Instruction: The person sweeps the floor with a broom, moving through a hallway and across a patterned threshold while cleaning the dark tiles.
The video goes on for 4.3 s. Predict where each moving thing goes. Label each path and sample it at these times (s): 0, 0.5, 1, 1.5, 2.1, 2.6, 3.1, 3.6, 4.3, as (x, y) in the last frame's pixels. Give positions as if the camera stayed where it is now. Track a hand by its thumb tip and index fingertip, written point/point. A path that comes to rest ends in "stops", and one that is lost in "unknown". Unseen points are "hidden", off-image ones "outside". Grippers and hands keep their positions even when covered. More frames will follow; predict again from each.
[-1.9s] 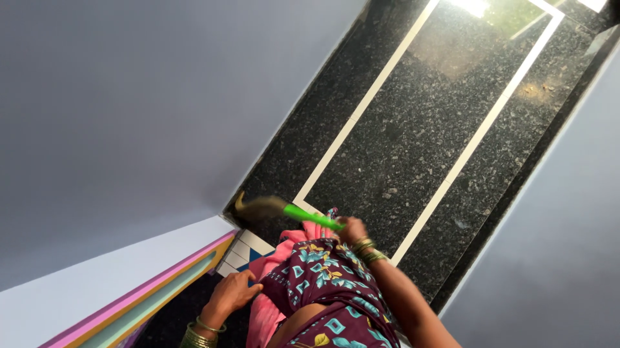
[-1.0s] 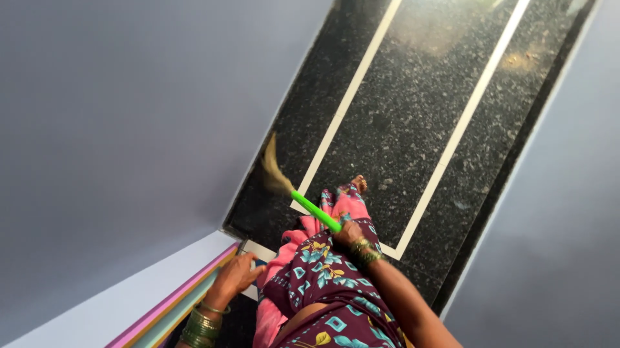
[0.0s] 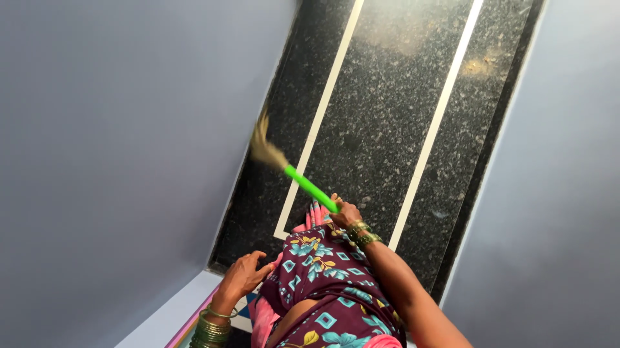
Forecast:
grass broom with green handle: (290, 170) (366, 139) (299, 131) (362, 110) (316, 166) (422, 138) (347, 167) (439, 169) (377, 206)
left hand: (274, 264)/(263, 254) (277, 263)/(266, 255) (285, 260)/(275, 253) (284, 263)/(273, 257) (295, 240)/(283, 231) (300, 242)/(289, 233) (311, 233)/(299, 222) (309, 229)/(299, 217) (314, 204)/(308, 190)
right hand: (332, 208)/(335, 206) (373, 184)/(377, 183) (335, 178)/(339, 171) (371, 153)/(374, 153) (363, 206)/(363, 193) (420, 185)/(422, 185) (386, 223)/(389, 210) (447, 222)/(450, 217) (407, 266)/(412, 256)

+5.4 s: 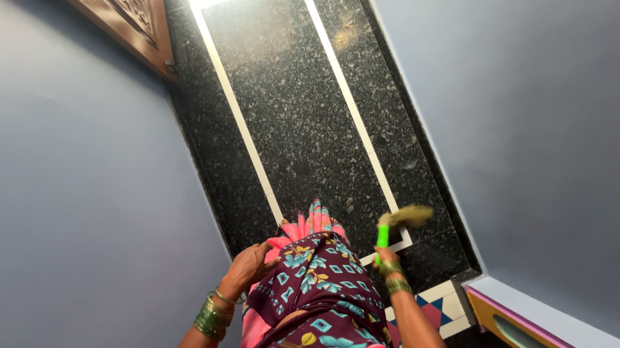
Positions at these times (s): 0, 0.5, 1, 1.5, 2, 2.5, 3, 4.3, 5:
grass broom with green handle: (385, 225) (367, 144) (383, 247) (372, 153) (393, 147) (371, 106) (380, 119) (336, 113) (350, 128)
left hand: (276, 262)/(268, 249) (254, 264)/(248, 249) (259, 245)/(253, 231) (270, 230)/(264, 219) (292, 191)/(286, 182) (299, 193)/(289, 183) (298, 191)/(285, 182) (295, 195)/(282, 188) (295, 194)/(282, 187)
right hand: (373, 245)/(373, 254) (368, 191)/(365, 196) (372, 259)/(370, 266) (358, 183)/(359, 188) (378, 201)/(379, 207) (363, 135)/(363, 140) (367, 175)/(369, 179) (343, 142)/(343, 148) (348, 158)/(350, 161)

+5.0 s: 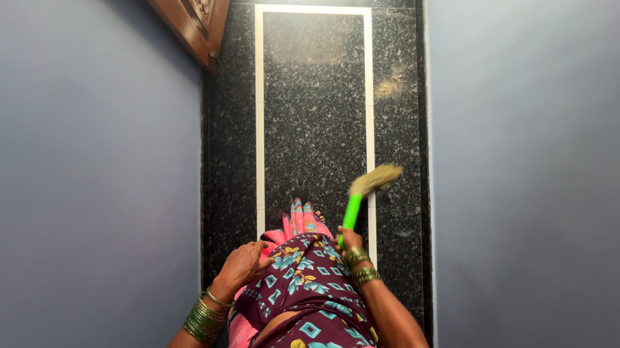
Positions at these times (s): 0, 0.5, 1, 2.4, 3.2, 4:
grass broom with green handle: (356, 196) (354, 137) (276, 186) (248, 160) (229, 119) (288, 81)
left hand: (272, 260)/(264, 245) (269, 266)/(259, 254) (276, 264)/(267, 252) (233, 216)/(225, 204) (209, 194)/(202, 184) (204, 181)/(197, 173)
right hand: (342, 225)/(343, 228) (352, 182)/(350, 185) (311, 243)/(315, 233) (293, 195)/(292, 185) (268, 172)/(272, 163) (287, 146)/(296, 139)

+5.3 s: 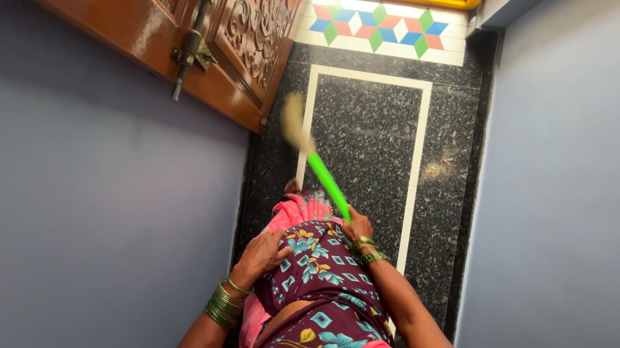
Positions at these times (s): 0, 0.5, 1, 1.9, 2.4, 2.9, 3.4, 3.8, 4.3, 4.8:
grass broom with green handle: (313, 158) (353, 137) (350, 105) (397, 92) (298, 75) (385, 52) (321, 42) (328, 8) (324, 25) (318, 7)
left hand: (291, 250)/(281, 238) (296, 212)/(288, 198) (291, 174)/(282, 164) (272, 148)/(264, 140) (282, 124)/(275, 116) (278, 110)/(272, 103) (279, 99)/(272, 95) (269, 105)/(261, 101) (268, 99)/(262, 96) (274, 109)/(267, 104)
right hand: (346, 218)/(352, 204) (371, 191)/(374, 182) (355, 175)/(366, 165) (371, 135)/(374, 136) (338, 113)/(339, 106) (369, 97)/(373, 100) (350, 103)/(355, 93) (352, 60)/(356, 55) (339, 75)/(350, 68) (340, 66)/(346, 59)

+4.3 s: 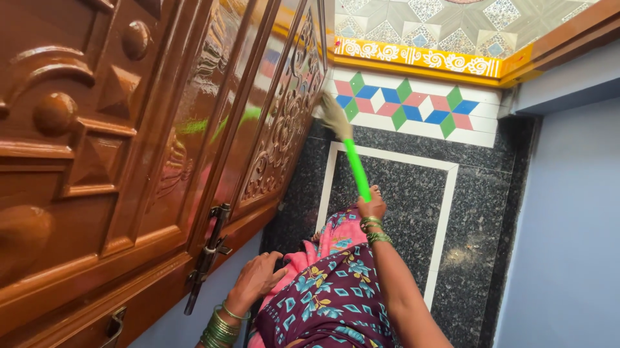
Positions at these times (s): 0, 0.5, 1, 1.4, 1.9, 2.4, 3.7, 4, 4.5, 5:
grass broom with green handle: (348, 141) (341, 133) (340, 132) (378, 127) (352, 149) (436, 149) (472, 133) (467, 135) (468, 145) (460, 168)
left hand: (286, 270)/(280, 257) (292, 277)/(285, 264) (299, 281)/(291, 267) (291, 280)/(284, 267) (296, 269)/(290, 256) (299, 276)/(294, 262) (313, 253)/(307, 239) (317, 259)/(312, 245) (314, 259)/(308, 245) (314, 254)/(309, 239)
right hand: (361, 193)/(373, 186) (362, 196)/(369, 185) (353, 203)/(363, 191) (365, 187)/(372, 185) (371, 204)/(375, 198) (396, 201)/(401, 203) (439, 175)/(438, 180) (423, 182)/(424, 185) (412, 184)/(409, 192) (425, 206)/(424, 209)

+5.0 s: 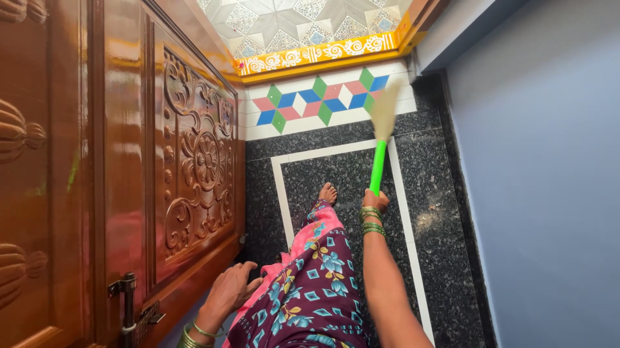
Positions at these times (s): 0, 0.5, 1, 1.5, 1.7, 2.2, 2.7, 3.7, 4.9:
grass broom with green handle: (382, 142) (394, 132) (386, 137) (385, 161) (357, 153) (410, 208) (331, 176) (331, 186) (358, 215)
left hand: (261, 280)/(253, 266) (261, 282)/(253, 268) (265, 288)/(257, 274) (263, 303)/(256, 286) (263, 303)/(255, 286) (263, 315)/(256, 297) (260, 322)/(255, 303) (254, 333)/(250, 313) (258, 339)/(254, 320)
right hand: (365, 188)/(366, 191) (382, 180)/(382, 184) (372, 196)/(373, 200) (348, 213)/(351, 217) (356, 214)/(360, 213) (374, 241)/(373, 244) (343, 234)/(347, 233) (342, 245)/(343, 246) (357, 272)/(359, 270)

